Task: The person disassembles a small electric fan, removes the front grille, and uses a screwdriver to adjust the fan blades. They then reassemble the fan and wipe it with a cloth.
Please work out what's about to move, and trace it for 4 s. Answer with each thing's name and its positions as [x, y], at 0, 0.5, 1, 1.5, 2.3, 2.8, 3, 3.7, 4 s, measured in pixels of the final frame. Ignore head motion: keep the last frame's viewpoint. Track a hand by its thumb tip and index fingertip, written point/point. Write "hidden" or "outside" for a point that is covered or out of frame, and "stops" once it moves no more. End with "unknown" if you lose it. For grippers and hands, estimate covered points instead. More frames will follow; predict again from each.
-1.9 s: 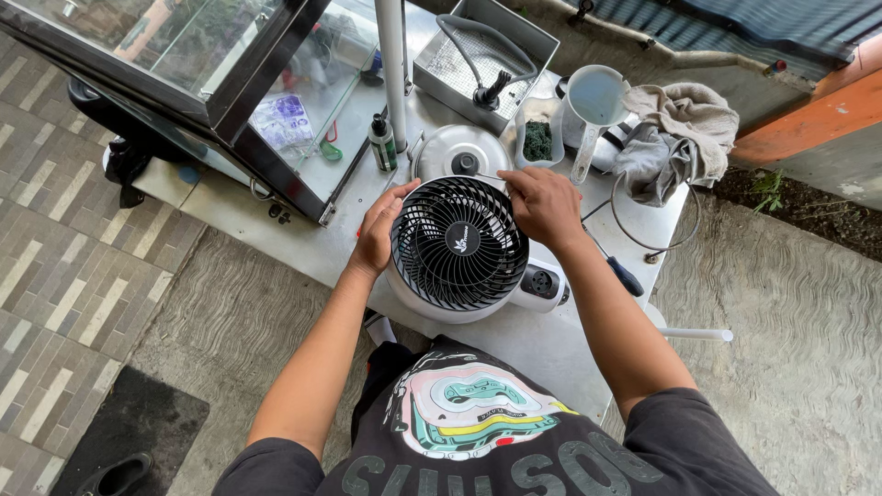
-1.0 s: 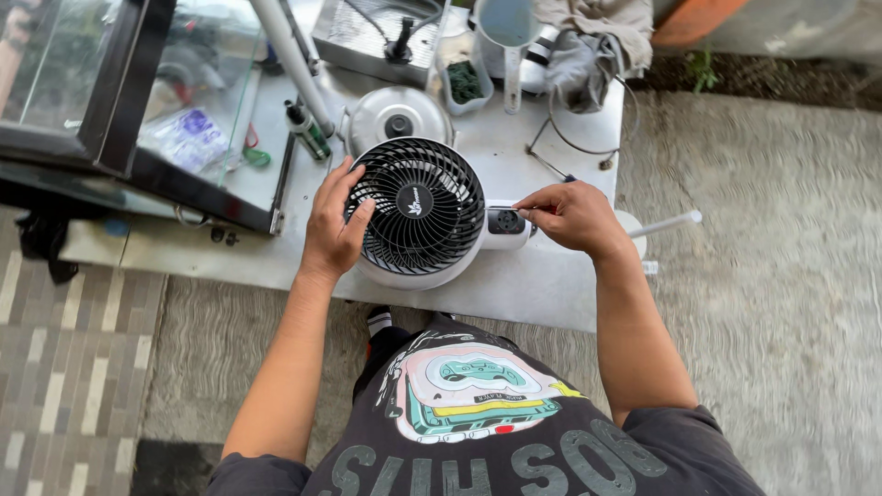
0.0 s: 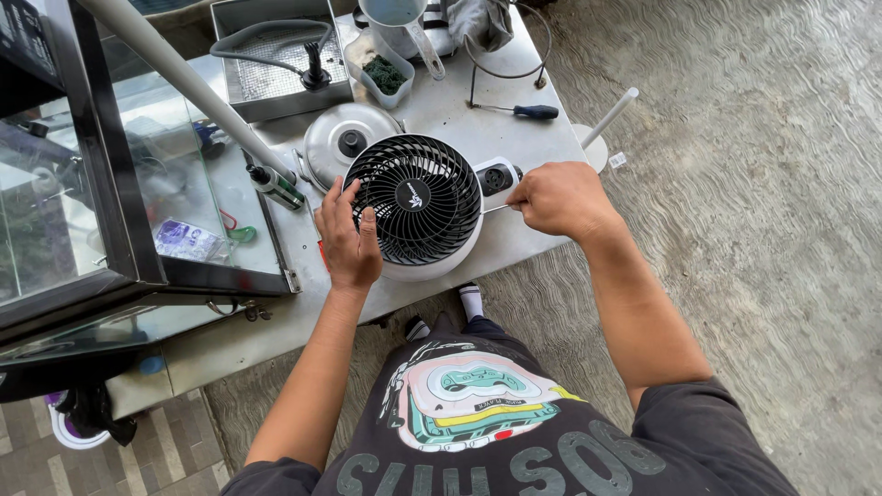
black round fan grille: [412, 198] [409, 197] [396, 192] [396, 186] [392, 184] [382, 148] stops
white electric fan body: [419, 229] [412, 228] [408, 226] [406, 224] [375, 202] stops
red-handled screwdriver: [510, 205] [505, 208] [489, 212] [482, 196] [471, 139] [341, 191] [303, 220] [265, 237] [279, 242]
left hand: [369, 209]/[356, 184] [358, 203]/[352, 187] [346, 201]/[340, 189] [345, 198]/[341, 190] [350, 193]/[334, 178] [310, 200]/[301, 177] [302, 222]/[288, 201] [242, 250]/[242, 238] [233, 256]/[239, 245]
right hand: [527, 204]/[511, 203] [517, 208]/[507, 210] [490, 217]/[484, 210] [485, 204]/[475, 195] [474, 146]/[464, 140] [320, 144]/[317, 147] [263, 178]/[264, 179] [244, 226]/[244, 210] [266, 235]/[278, 229]

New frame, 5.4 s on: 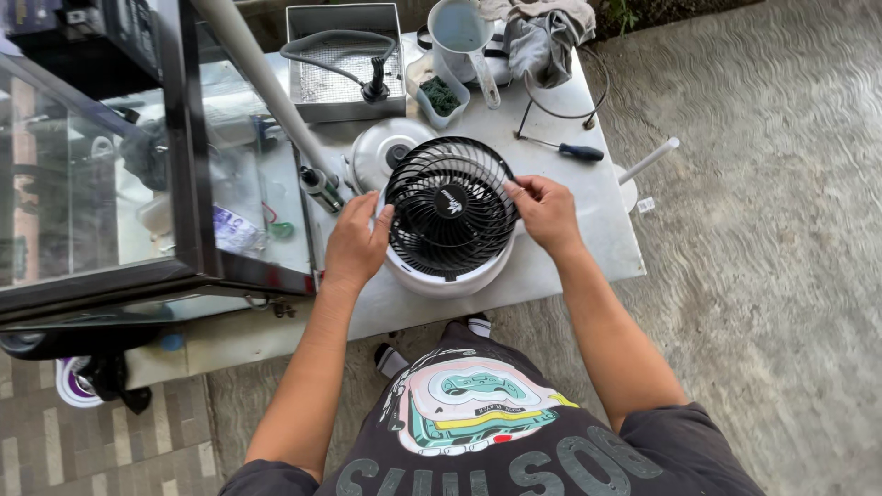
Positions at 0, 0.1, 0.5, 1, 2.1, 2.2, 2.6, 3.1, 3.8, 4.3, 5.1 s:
black round fan grille: [451, 203] [453, 209] [456, 192] [388, 196] [479, 139] [494, 142] [519, 149] [528, 155] [492, 190] [387, 298] [356, 333]
white electric fan body: [451, 242] [451, 242] [451, 242] [468, 230] [633, 52] [631, 45] [617, 59] [623, 63] [631, 56] stops
left hand: [389, 208]/[378, 194] [396, 209]/[385, 194] [400, 216]/[403, 215] [345, 246]/[362, 236] [422, 148]/[439, 140] [441, 152]/[458, 145] [478, 160]/[490, 148] [491, 172]/[500, 157] [444, 217]/[454, 204] [330, 338]/[348, 331] [290, 358]/[313, 353]
right hand: [510, 185]/[511, 186] [513, 189]/[513, 192] [539, 166]/[527, 164] [551, 241]/[519, 179] [604, 158]/[666, 117] [610, 153]/[669, 112] [622, 160]/[676, 112] [638, 164]/[685, 113] [598, 183]/[601, 162] [458, 234]/[450, 218] [394, 244]/[389, 249]

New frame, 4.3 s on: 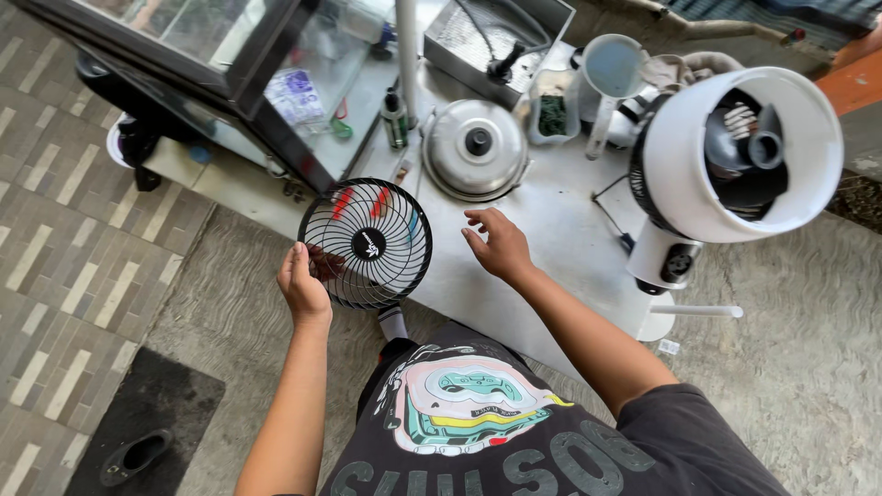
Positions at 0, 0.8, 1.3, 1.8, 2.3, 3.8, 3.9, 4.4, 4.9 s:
black round fan grille: [367, 244] [320, 256] [376, 244] [453, 252] [496, 263] [427, 273] stops
small wooden-handled brush: [398, 179] [402, 200] [470, 212] [517, 254] [574, 252] [503, 262] [493, 277] [501, 252] [492, 270]
left hand: [295, 243]/[315, 249] [255, 238]/[276, 247] [318, 217]/[334, 228] [423, 217]/[421, 230] [449, 231]/[453, 244] [370, 247]/[381, 261] [369, 246]/[380, 260] stops
right hand: [464, 232]/[467, 214] [406, 205]/[399, 207] [470, 210]/[481, 206] [510, 251]/[513, 245] [568, 251]/[568, 243] [500, 267]/[497, 258] [487, 280]/[486, 273] [501, 255]/[498, 245] [487, 272]/[484, 265]

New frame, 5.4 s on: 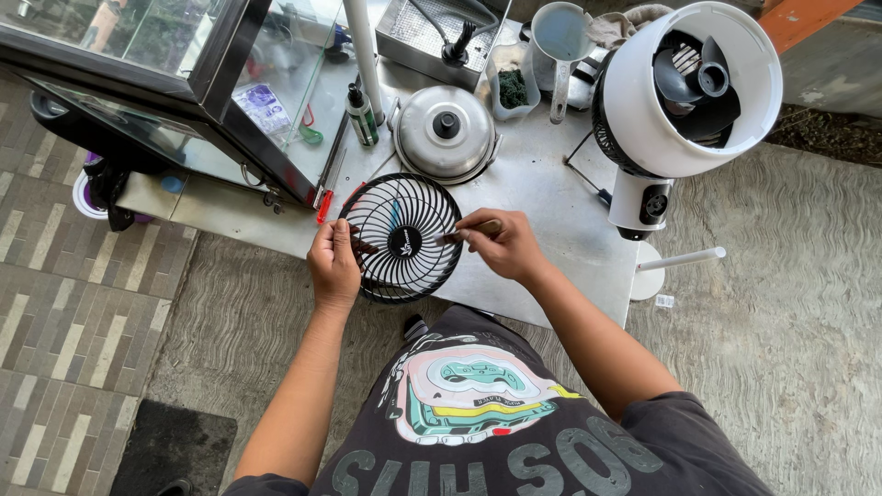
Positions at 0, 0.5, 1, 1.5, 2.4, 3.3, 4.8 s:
small wooden-handled brush: [470, 231] [459, 217] [467, 211] [471, 196] [475, 214] [461, 232] [461, 221]
left hand: [341, 221]/[355, 233] [328, 225]/[345, 235] [329, 227]/[345, 241] [328, 226]/[343, 236] [328, 233]/[347, 248] [379, 264]/[340, 246] [393, 260]/[350, 215]
right hand: [463, 234]/[457, 227] [462, 226]/[455, 218] [468, 218]/[462, 212] [476, 205]/[472, 196] [469, 212]/[466, 205] [459, 234]/[456, 227] [461, 221]/[457, 219]

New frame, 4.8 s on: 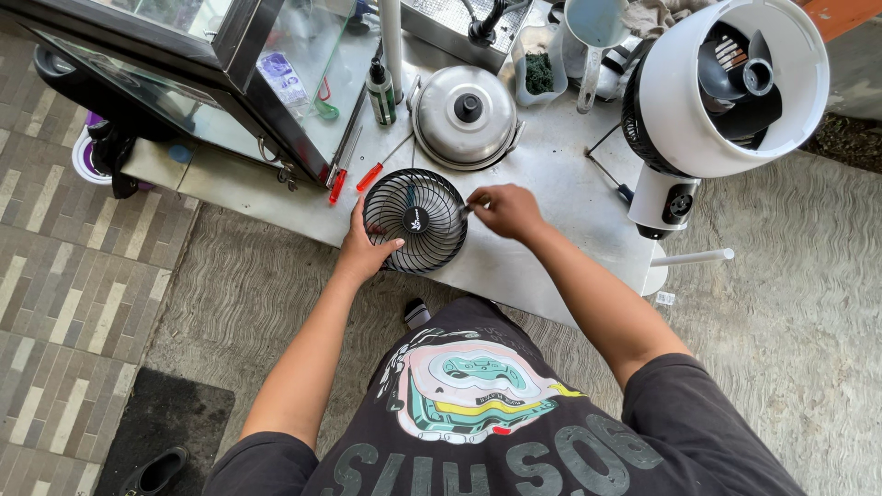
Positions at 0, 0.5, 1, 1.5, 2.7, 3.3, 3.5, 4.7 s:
small wooden-handled brush: [474, 207] [479, 197] [460, 230] [474, 216] [451, 243] [461, 245] [450, 254] [430, 255]
right hand: [473, 207]/[469, 204] [476, 197]/[474, 193] [463, 236]/[457, 231] [470, 220]/[472, 219] [459, 249]/[453, 247] [464, 252]/[462, 250] [456, 256]/[452, 255] [438, 262]/[435, 256]

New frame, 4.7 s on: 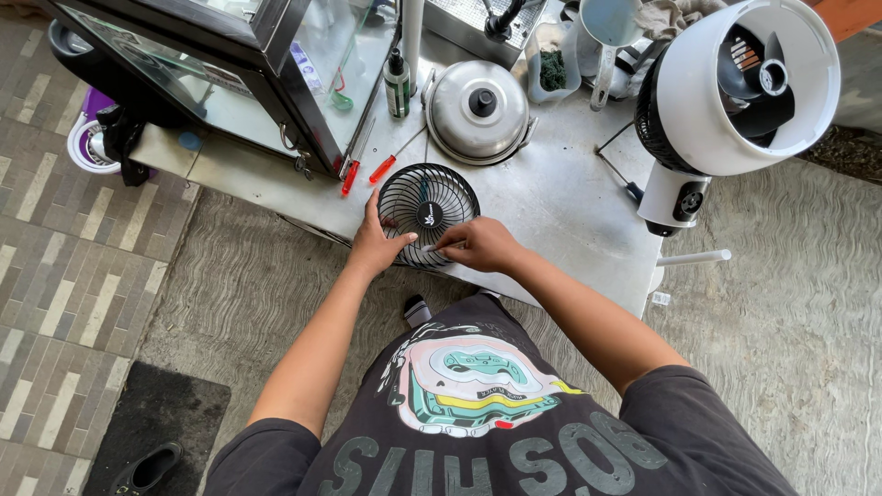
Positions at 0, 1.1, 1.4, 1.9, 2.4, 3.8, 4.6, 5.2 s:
small wooden-handled brush: [440, 248] [431, 248] [428, 249] [434, 273] [418, 245] [403, 251] [393, 245] [404, 232]
left hand: [414, 238]/[373, 187] [416, 239]/[373, 190] [416, 239]/[373, 189] [417, 238]/[373, 188] [406, 228]/[372, 188] [383, 210]/[387, 201] [377, 210]/[393, 199] [381, 209]/[401, 199]
right hand: [448, 255]/[444, 249] [440, 257]/[436, 253] [434, 257]/[434, 254] [433, 270]/[435, 269] [421, 252]/[422, 246] [413, 260]/[407, 255] [404, 246]/[402, 243] [413, 246]/[404, 242]

